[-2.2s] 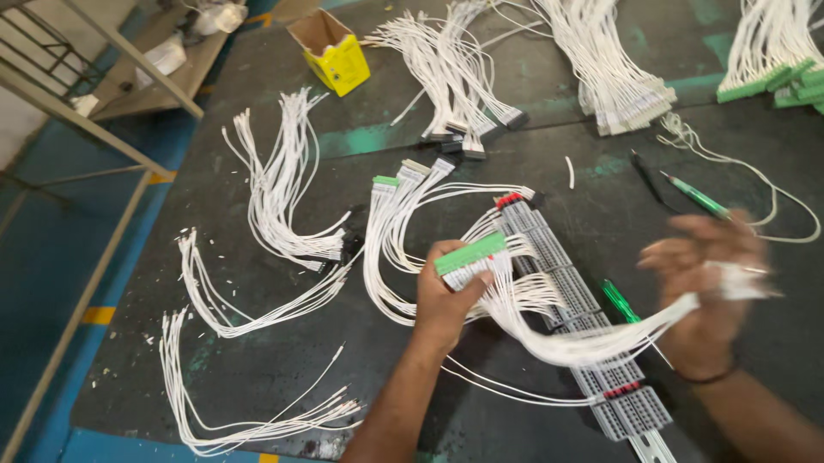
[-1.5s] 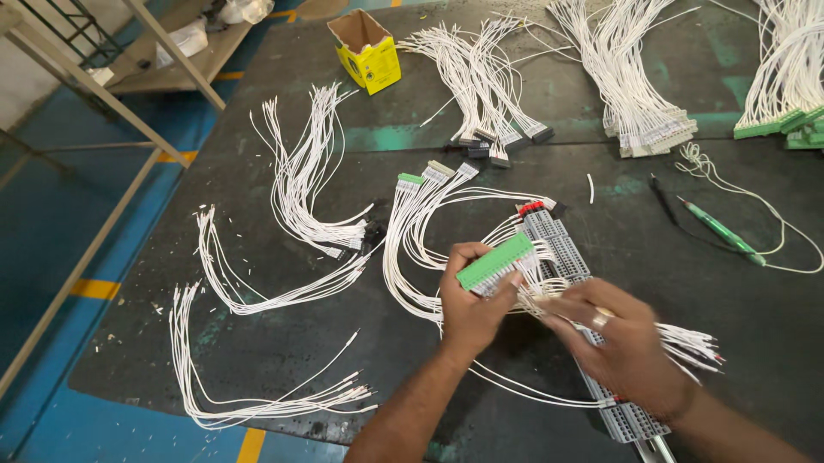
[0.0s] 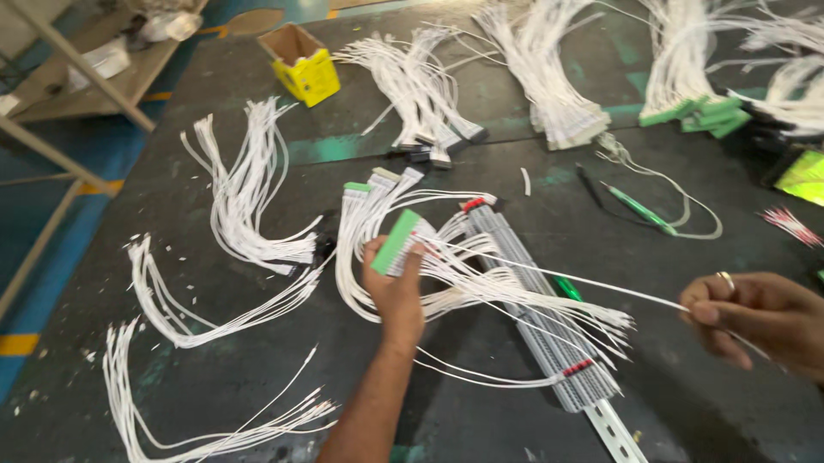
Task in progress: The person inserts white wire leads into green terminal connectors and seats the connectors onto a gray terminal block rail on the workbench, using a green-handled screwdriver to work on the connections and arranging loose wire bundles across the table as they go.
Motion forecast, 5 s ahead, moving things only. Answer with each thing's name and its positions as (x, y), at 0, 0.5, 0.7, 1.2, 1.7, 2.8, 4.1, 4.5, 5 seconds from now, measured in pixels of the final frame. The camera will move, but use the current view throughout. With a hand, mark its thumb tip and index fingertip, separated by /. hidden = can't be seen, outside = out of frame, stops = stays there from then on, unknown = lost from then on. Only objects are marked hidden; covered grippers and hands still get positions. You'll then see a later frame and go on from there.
white wire harness with long green connector: (483, 286) (486, 303) (473, 344) (348, 317) (334, 332) (352, 340) (383, 356) (372, 353) (394, 375)
left hand: (419, 249)/(395, 241) (430, 270)/(409, 246) (407, 340)/(403, 310) (312, 258)/(297, 241) (303, 271)/(296, 261) (293, 290)/(283, 278) (311, 357)/(319, 346) (314, 353)/(317, 342) (361, 387)/(361, 377)
right hand: (689, 307)/(689, 316) (712, 247)/(720, 265) (677, 221)/(679, 242) (548, 195)/(548, 214) (486, 240)/(502, 235) (385, 398)/(377, 382) (505, 378)/(502, 349) (503, 377)/(501, 354) (496, 382)/(486, 359)

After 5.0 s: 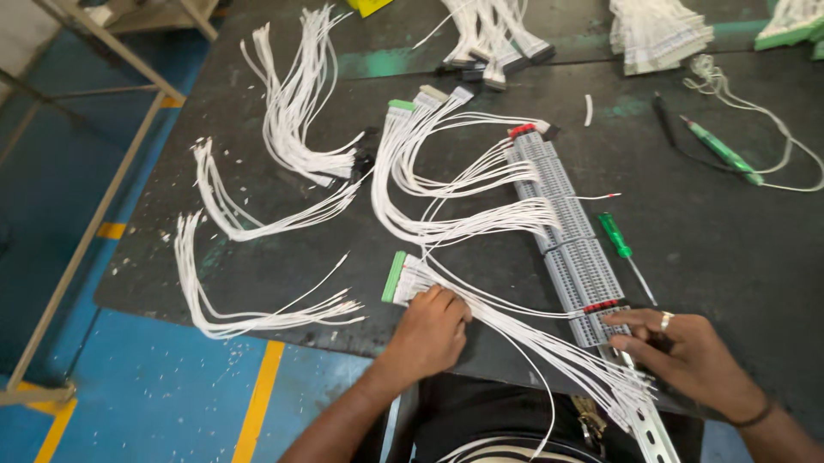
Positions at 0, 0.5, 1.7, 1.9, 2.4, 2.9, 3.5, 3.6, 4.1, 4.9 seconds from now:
white wire harness with long green connector: (496, 320) (496, 308) (504, 300) (516, 306) (478, 278) (544, 304) (513, 298) (513, 299) (519, 298) (534, 302)
green-handled screwdriver: (626, 252) (626, 252) (626, 252) (626, 252) (626, 252) (626, 252) (626, 252) (641, 246) (619, 208) (665, 192)
left hand: (457, 327)/(459, 316) (450, 313)/(450, 300) (463, 300)/(459, 302) (469, 298)/(465, 301) (583, 294)/(590, 276) (568, 245)/(569, 237) (560, 225)/(558, 221) (561, 225)/(560, 221) (575, 227)/(574, 220) (589, 235)/(585, 226)
right hand: (617, 345)/(606, 316) (604, 333)/(602, 312) (600, 337)/(585, 330) (630, 315)/(615, 300) (612, 289)/(593, 284) (618, 270)/(609, 260) (636, 204)/(651, 171) (636, 214)/(644, 176) (627, 197)/(647, 137) (599, 224)/(594, 190)

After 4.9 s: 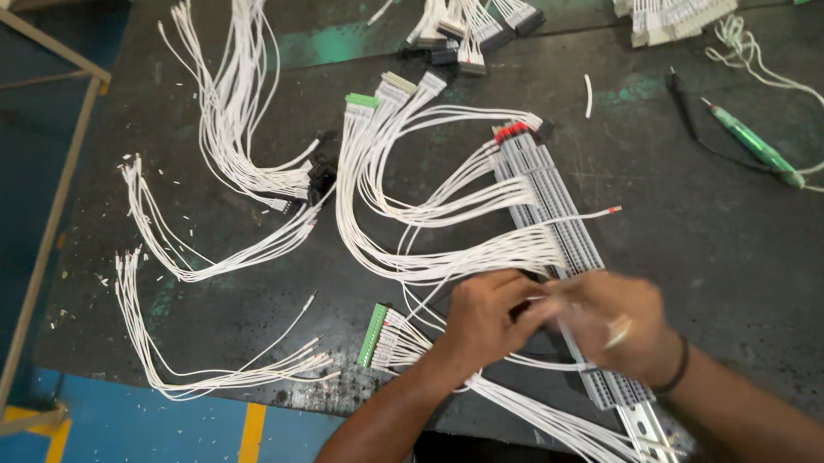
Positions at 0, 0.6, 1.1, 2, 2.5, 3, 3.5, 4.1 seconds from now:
white wire harness with long green connector: (487, 387) (499, 395) (479, 378) (481, 403) (518, 426) (492, 398) (488, 389) (500, 396)
green-handled screwdriver: (644, 243) (691, 239) (549, 290) (601, 251) (651, 274) (618, 257) (630, 246) (573, 269)
left hand: (549, 300)/(544, 288) (489, 327)/(509, 322) (405, 365)/(403, 359) (447, 307)/(429, 284) (588, 280)/(578, 270) (581, 300)/(581, 287) (548, 301)/(538, 295) (556, 305)/(552, 285)
right hand: (560, 291)/(551, 266) (628, 274)/(620, 264) (546, 321)/(537, 306) (591, 281)/(565, 265) (647, 339)/(620, 299) (599, 284)/(599, 281) (624, 257)/(653, 187) (574, 282)/(561, 255)

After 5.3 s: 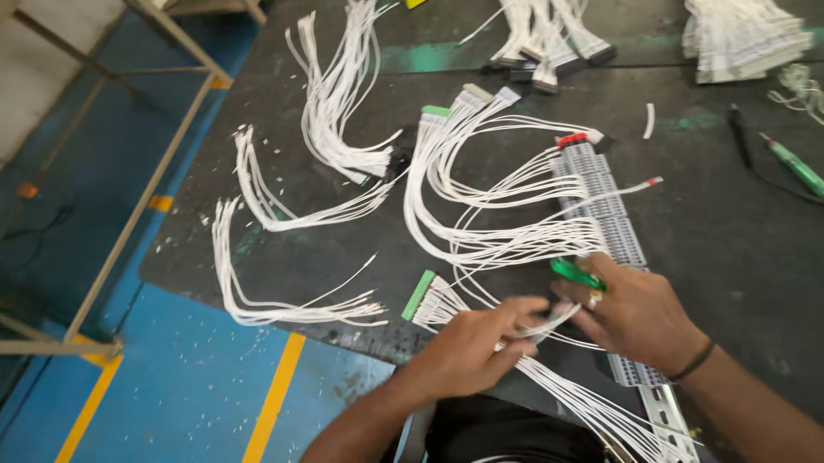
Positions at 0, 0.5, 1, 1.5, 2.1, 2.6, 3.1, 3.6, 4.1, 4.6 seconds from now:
white wire harness with long green connector: (530, 368) (506, 345) (503, 339) (504, 340) (495, 336) (498, 335) (504, 331) (466, 327) (486, 333) (496, 338)
green-handled screwdriver: (586, 279) (588, 300) (588, 297) (588, 285) (589, 279) (587, 278) (587, 275) (575, 283) (601, 248) (638, 237)
left hand: (523, 342)/(532, 304) (440, 317)/(444, 318) (435, 319)/(436, 314) (444, 317)/(440, 310) (436, 315)/(448, 297) (434, 308)/(439, 301) (385, 267)/(394, 278) (417, 245)/(413, 240) (495, 245)/(492, 243) (490, 254)/(489, 255)
right hand: (570, 318)/(557, 289) (568, 334)/(558, 317) (568, 331)/(561, 315) (566, 323)/(562, 307) (572, 314)/(570, 298) (572, 313)/(568, 299) (571, 312)/(568, 295) (563, 321)/(559, 302) (578, 296)/(577, 257) (601, 269)/(605, 247)

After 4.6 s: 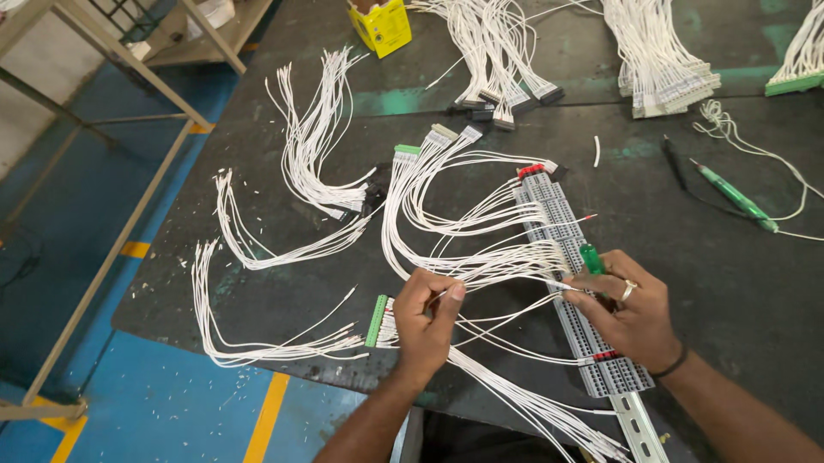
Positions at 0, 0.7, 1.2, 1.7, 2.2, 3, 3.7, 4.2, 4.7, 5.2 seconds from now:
white wire harness with long green connector: (474, 369) (456, 353) (498, 383) (450, 350) (452, 352) (468, 362) (468, 362) (468, 362) (470, 353) (476, 360)
green-handled screwdriver: (595, 265) (570, 290) (599, 263) (572, 268) (574, 280) (567, 267) (568, 268) (575, 266) (572, 303) (564, 324)
left hand: (462, 287)/(461, 288) (571, 311)/(561, 304) (559, 301)/(551, 295) (559, 305)/(551, 299) (558, 305)/(548, 302) unknown
right hand: (566, 296)/(567, 276) (578, 322)/(575, 311) (595, 277)/(616, 220) (566, 286)/(566, 243) (561, 292)/(566, 262) (559, 304)/(550, 280) (559, 302)/(552, 280) (567, 302)/(557, 280) (564, 337)/(562, 324) (560, 358)/(559, 347)

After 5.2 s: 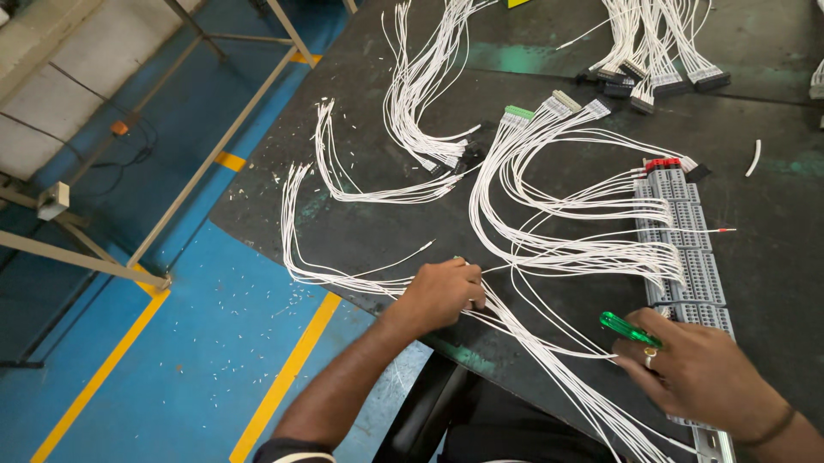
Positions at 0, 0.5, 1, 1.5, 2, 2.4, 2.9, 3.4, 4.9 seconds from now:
white wire harness with long green connector: (530, 342) (532, 342) (535, 344) (535, 344) (528, 337) (526, 340) (584, 378) (569, 367) (572, 362)
green-handled screwdriver: (639, 334) (637, 333) (637, 331) (637, 328) (640, 319) (661, 295) (707, 287) (694, 287) (680, 292)
left hand: (468, 305)/(474, 307) (463, 302)/(469, 298) (456, 301)/(465, 302) (465, 299)/(464, 298) (441, 274)/(436, 274) (406, 226)/(416, 237) (671, 346)/(672, 343) (666, 315)/(671, 304) (650, 313)/(652, 302)
right hand: (624, 367)/(625, 355) (623, 366)/(619, 349) (622, 365)/(620, 351) (624, 367)/(624, 353) (616, 359)/(620, 338) (621, 334)/(623, 299) (691, 327)/(689, 319) (681, 326)/(675, 314) (664, 304)/(685, 269)

